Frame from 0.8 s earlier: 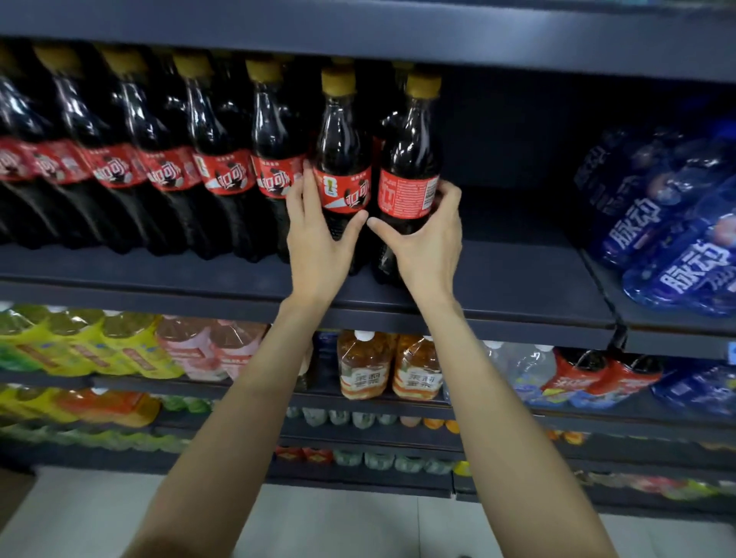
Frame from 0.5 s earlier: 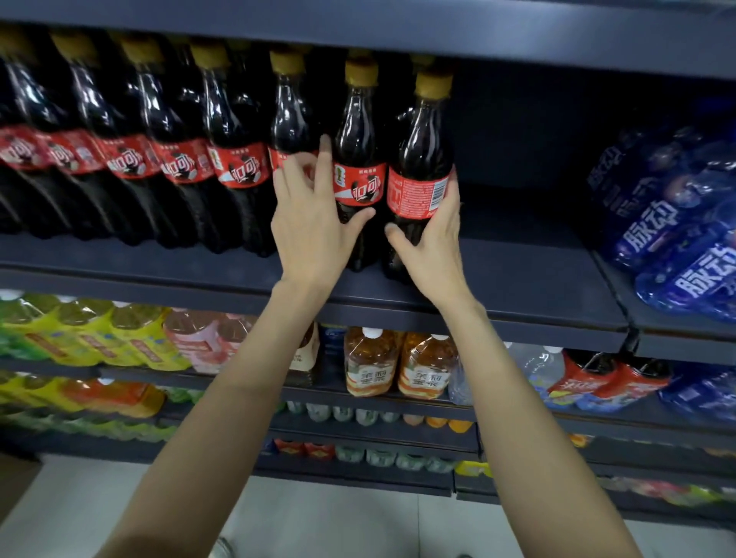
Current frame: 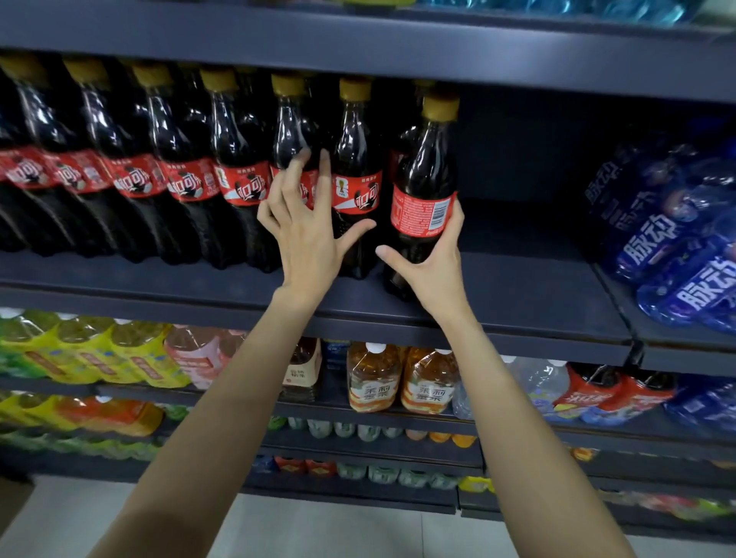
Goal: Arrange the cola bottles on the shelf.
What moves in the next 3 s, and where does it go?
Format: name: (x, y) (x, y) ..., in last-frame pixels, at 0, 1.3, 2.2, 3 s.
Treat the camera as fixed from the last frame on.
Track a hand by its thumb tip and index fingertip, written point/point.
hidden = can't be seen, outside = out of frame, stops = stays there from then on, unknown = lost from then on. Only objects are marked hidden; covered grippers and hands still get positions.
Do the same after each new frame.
cola bottle with red label and yellow cap: (422, 200) (429, 197) (411, 189) (411, 187)
left hand: (376, 213)/(317, 158) (454, 170)/(412, 97) (367, 234)/(287, 187) (344, 235)/(280, 198)
right hand: (379, 250)/(444, 192) (387, 238)/(446, 189) (378, 249)/(441, 188) (394, 254)/(441, 203)

